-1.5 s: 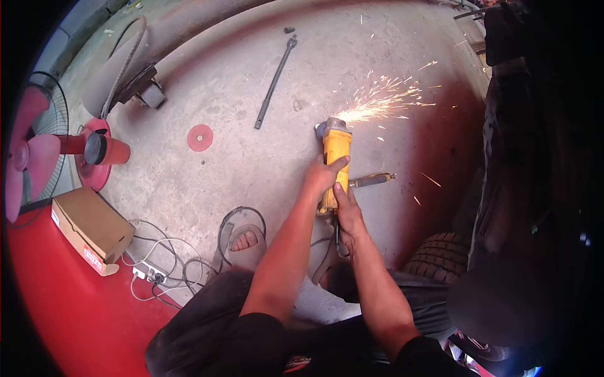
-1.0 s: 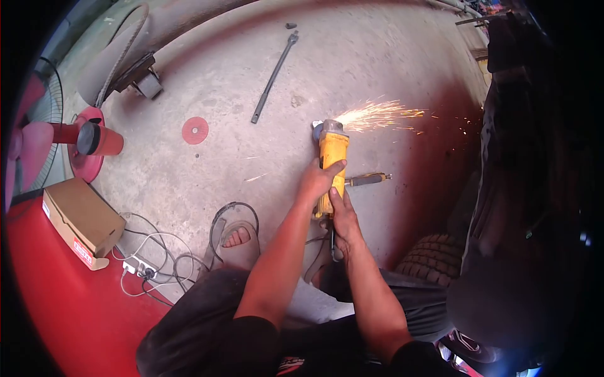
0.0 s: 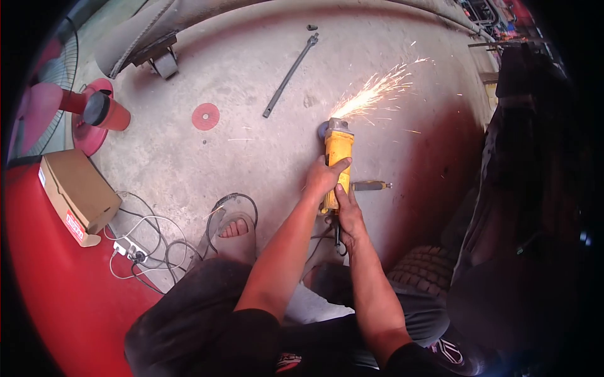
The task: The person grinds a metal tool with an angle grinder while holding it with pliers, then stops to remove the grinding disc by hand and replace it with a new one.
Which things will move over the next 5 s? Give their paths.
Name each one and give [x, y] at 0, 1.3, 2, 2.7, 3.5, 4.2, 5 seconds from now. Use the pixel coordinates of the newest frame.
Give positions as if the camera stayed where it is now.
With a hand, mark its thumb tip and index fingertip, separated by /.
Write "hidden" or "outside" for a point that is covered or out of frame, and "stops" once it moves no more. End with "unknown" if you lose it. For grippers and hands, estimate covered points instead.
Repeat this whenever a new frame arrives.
yellow angle grinder: [338, 161] [339, 160] [344, 160] [345, 161] [344, 161] [342, 163] [340, 175]
left hand: [346, 161]/[334, 161] [346, 158]/[336, 158] [353, 157]/[339, 156] [352, 159]/[341, 158] [352, 159]/[341, 158] [350, 159]/[336, 158] [352, 173]/[336, 175]
right hand: [338, 185]/[334, 183] [339, 182]/[335, 181] [342, 181]/[335, 180] [344, 180]/[339, 180] [342, 180]/[337, 179] [340, 183]/[335, 182] [340, 199]/[335, 196]

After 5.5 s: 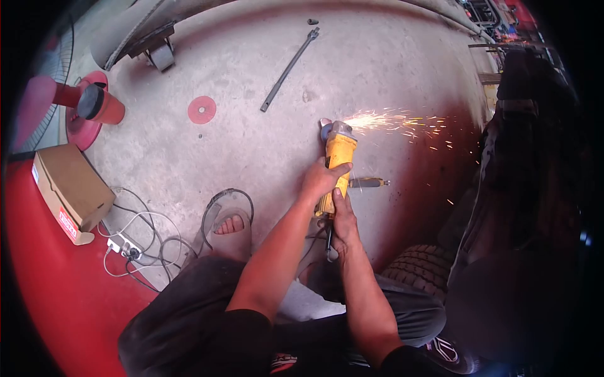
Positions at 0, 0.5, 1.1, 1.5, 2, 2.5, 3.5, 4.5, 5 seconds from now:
yellow angle grinder: [337, 165] [342, 178] [342, 174] [343, 171] [334, 165] [291, 159] [251, 155] [304, 175] [295, 161]
locking pliers: [362, 183] [362, 183] [362, 183] [362, 183] [362, 183] [354, 185] [341, 191] [357, 183] [353, 178]
left hand: [348, 166]/[333, 165] [352, 179]/[334, 175] [355, 175]/[337, 173] [356, 172]/[339, 169] [346, 159]/[332, 158] [293, 150]/[297, 158] [248, 150]/[256, 159] [315, 180]/[305, 172] [304, 161]/[294, 161]
right hand: [338, 190]/[329, 188] [341, 203]/[333, 200] [343, 200]/[335, 196] [342, 194]/[333, 192] [335, 186]/[330, 182] [363, 187]/[369, 172] [327, 215]/[322, 205] [368, 194]/[367, 186] [371, 180]/[366, 174]

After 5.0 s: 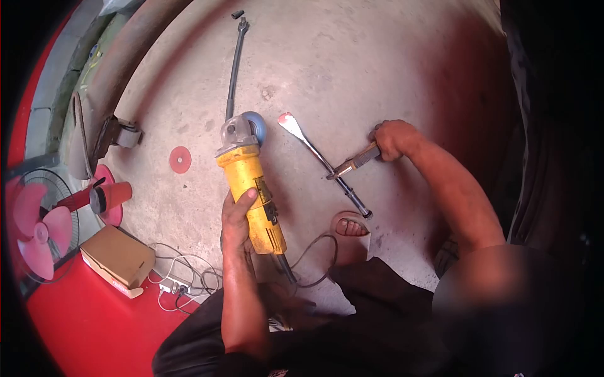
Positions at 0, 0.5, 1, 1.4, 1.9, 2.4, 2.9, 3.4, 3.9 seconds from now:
yellow angle grinder: [251, 187] [309, 202] [303, 196] [308, 191] [302, 188] [303, 190] [299, 185] [296, 176] [301, 173]
left hand: [254, 187]/[258, 182] [321, 210]/[308, 196] [316, 199]/[304, 190] [323, 197]/[308, 185] [314, 189]/[303, 181] [314, 190]/[303, 180] [309, 185]/[298, 175] [308, 175]/[298, 170] [310, 167]/[300, 163]

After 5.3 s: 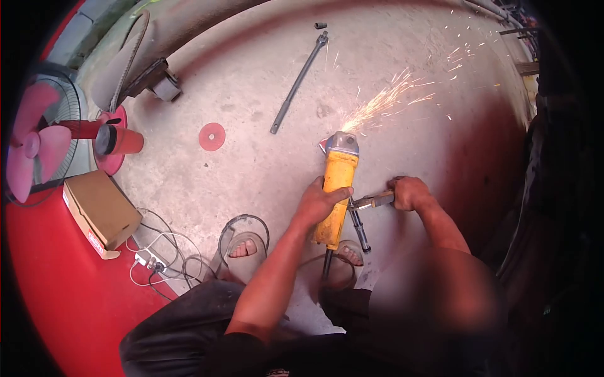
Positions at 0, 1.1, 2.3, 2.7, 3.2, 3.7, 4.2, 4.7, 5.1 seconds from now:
yellow angle grinder: [336, 189] [342, 184] [344, 184] [342, 183] [341, 186] [341, 193] [336, 193] [335, 192] [326, 198]
left hand: [352, 189]/[337, 182] [358, 182]/[343, 178] [358, 182]/[343, 177] [356, 183]/[340, 179] [357, 188]/[342, 181] [356, 192]/[341, 186] [350, 192]/[336, 185] [350, 193]/[335, 187] [341, 197]/[323, 191]

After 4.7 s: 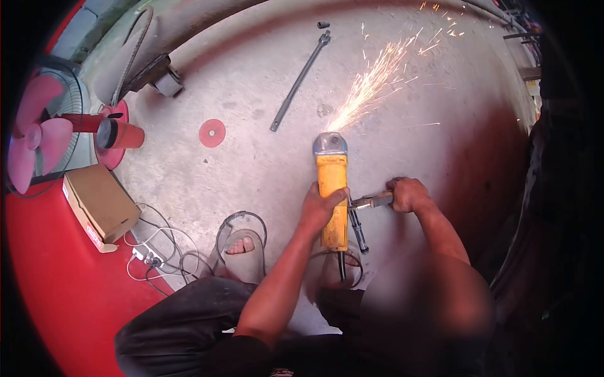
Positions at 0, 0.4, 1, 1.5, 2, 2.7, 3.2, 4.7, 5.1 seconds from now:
yellow angle grinder: [333, 190] [324, 196] [329, 198] [326, 191] [321, 194] [332, 189] [338, 197] [340, 191] [341, 189]
left hand: [349, 192]/[333, 186] [339, 196]/[322, 190] [343, 202]/[329, 197] [339, 193]/[329, 190] [332, 192]/[324, 189] [345, 186]/[332, 185] [351, 193]/[336, 191] [354, 190]/[339, 187] [357, 187]/[338, 187]

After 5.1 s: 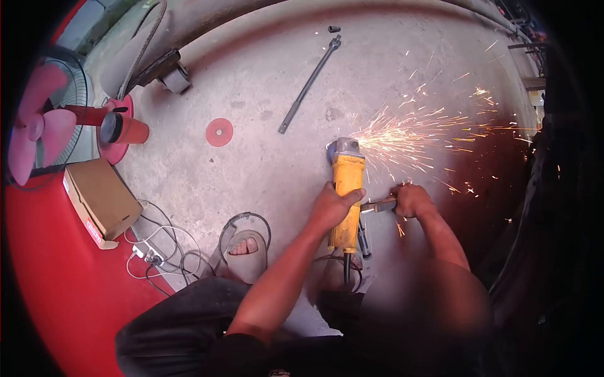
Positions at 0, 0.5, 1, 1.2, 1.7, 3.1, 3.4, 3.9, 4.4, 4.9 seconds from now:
yellow angle grinder: [347, 193] [348, 197] [353, 187] [354, 189] [358, 186] [361, 187] [361, 188] [355, 185] stops
left hand: [364, 192]/[344, 191] [365, 195]/[345, 194] [366, 186]/[346, 184] [367, 187]/[348, 184] [374, 185]/[357, 182] [378, 185]/[361, 181] [375, 186]/[358, 182] [370, 181]/[353, 182] [373, 182]/[356, 180] [369, 176]/[354, 177]

